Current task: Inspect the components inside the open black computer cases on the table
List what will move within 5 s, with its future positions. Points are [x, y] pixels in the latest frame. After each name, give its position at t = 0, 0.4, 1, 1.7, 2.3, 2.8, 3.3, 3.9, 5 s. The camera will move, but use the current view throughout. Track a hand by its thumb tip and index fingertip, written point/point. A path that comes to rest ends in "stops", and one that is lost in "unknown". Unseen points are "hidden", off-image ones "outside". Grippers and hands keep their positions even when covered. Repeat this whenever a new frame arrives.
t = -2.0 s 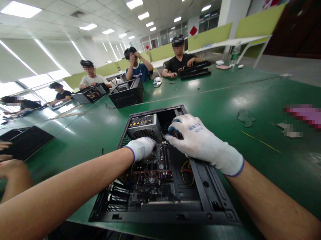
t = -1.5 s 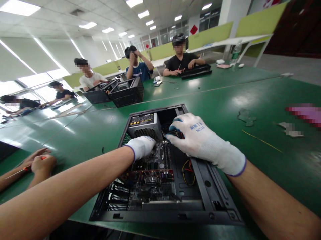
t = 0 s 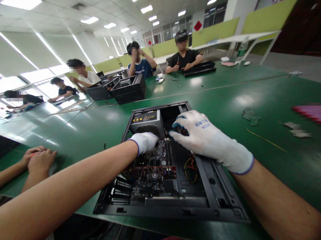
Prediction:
open black computer case with narrow red card: [166, 167] [166, 167] [166, 167] [166, 167] [153, 157] [88, 153] [79, 153] [38, 151] [38, 151]
round black CPU cooler: [181, 129] [181, 129] [181, 129] [174, 126] [174, 126] hidden hidden hidden hidden
left hand: [155, 153]/[157, 145] [155, 154]/[159, 144] [154, 155]/[159, 145] [163, 153]/[162, 139] [134, 156]/[136, 156] [111, 165]/[109, 153] [105, 147]/[99, 144] [121, 141]/[117, 138] [108, 135]/[105, 135]
right hand: [172, 133]/[175, 127] [172, 132]/[175, 127] [172, 133]/[175, 127] [177, 127]/[182, 112] [185, 139]/[186, 121] unknown

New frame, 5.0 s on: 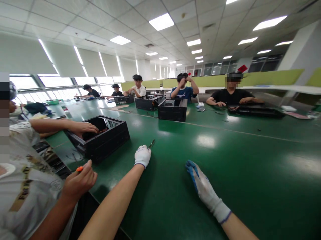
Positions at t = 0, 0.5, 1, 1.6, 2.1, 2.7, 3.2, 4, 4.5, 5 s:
open black computer case with dark motherboard: [173, 109] [173, 109] [173, 109] [173, 109] [173, 109] [173, 109] [173, 109] [173, 122] [175, 128] [182, 149]
small green circuit board: [151, 144] [115, 119] hidden hidden hidden hidden hidden hidden hidden hidden
left hand: [150, 146]/[147, 145] [118, 123]/[118, 124] unknown
right hand: [191, 169]/[189, 162] [191, 170]/[188, 162] [190, 170]/[188, 162] [188, 177]/[185, 165] [189, 175]/[185, 164] [189, 175]/[186, 163] [189, 175]/[186, 164] [190, 170]/[188, 163] [190, 173]/[191, 162] [205, 161]/[204, 158]

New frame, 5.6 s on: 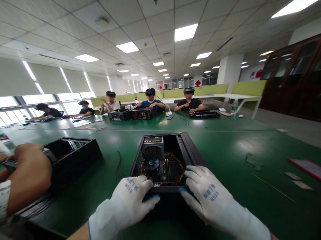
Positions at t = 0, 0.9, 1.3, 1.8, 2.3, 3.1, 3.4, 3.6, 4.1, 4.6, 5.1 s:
open black computer case with dark motherboard: [167, 173] [179, 186] [182, 189] stops
CPU cooler with blue fan: [151, 165] [151, 165] [164, 172] [160, 161] [160, 160] [178, 163] [185, 164] [188, 164] [192, 165] stops
left hand: [157, 196]/[152, 192] [159, 191]/[166, 181] [165, 168]/[165, 159] [164, 162]/[160, 153] [163, 162]/[161, 152] [164, 175]/[164, 161] [163, 181]/[165, 170] [163, 185]/[165, 177] [163, 183]/[165, 175] [164, 181]/[167, 175] [166, 181]/[168, 175]
right hand: [182, 189]/[185, 188] [203, 220]/[210, 227] [197, 206]/[204, 208] [169, 181]/[165, 177] [171, 179]/[170, 179] [177, 168]/[180, 164] [186, 168]/[186, 165] [187, 167]/[187, 165] [188, 169]/[191, 168] stops

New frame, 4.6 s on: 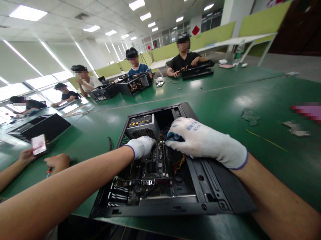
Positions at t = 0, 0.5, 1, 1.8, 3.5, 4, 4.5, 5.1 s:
open black computer case with dark motherboard: [165, 165] [165, 165] [165, 165] [165, 165] hidden [119, 173] [85, 180] hidden
CPU cooler with blue fan: [173, 137] [173, 137] [174, 137] [175, 137] [41, 147] stops
left hand: [150, 154]/[154, 148] [152, 154]/[156, 147] [152, 156]/[154, 149] [152, 154]/[154, 149] [157, 163]/[155, 150] [135, 239]/[128, 198] [108, 230]/[100, 200] unknown

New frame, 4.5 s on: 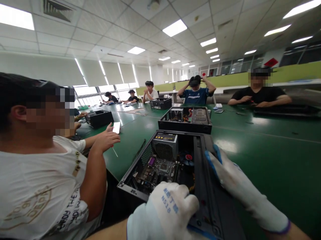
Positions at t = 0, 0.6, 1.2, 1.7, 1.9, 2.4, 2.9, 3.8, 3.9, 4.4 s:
open black computer case with dark motherboard: [176, 180] hidden hidden [130, 136] stops
open black computer case with large red card: [186, 121] [186, 121] [186, 121] [186, 121] [186, 121] [183, 124] [191, 131] [255, 179] [262, 184] [274, 193]

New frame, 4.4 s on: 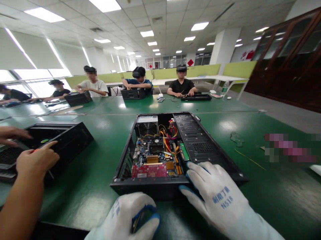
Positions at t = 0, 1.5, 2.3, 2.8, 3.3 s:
open black computer case with large red card: [172, 155] [182, 171] stops
black CPU cooler with white hub: [156, 143] [158, 152] [158, 140] [162, 133] [162, 132]
left hand: [156, 214]/[156, 208] [152, 152]/[153, 141] [152, 153]/[150, 145] [162, 160]/[164, 154] [162, 158]/[165, 154]
right hand: [184, 186]/[187, 178] [163, 157]/[166, 147] [160, 147]/[163, 134] [161, 140]/[166, 129] [159, 139]/[166, 130]

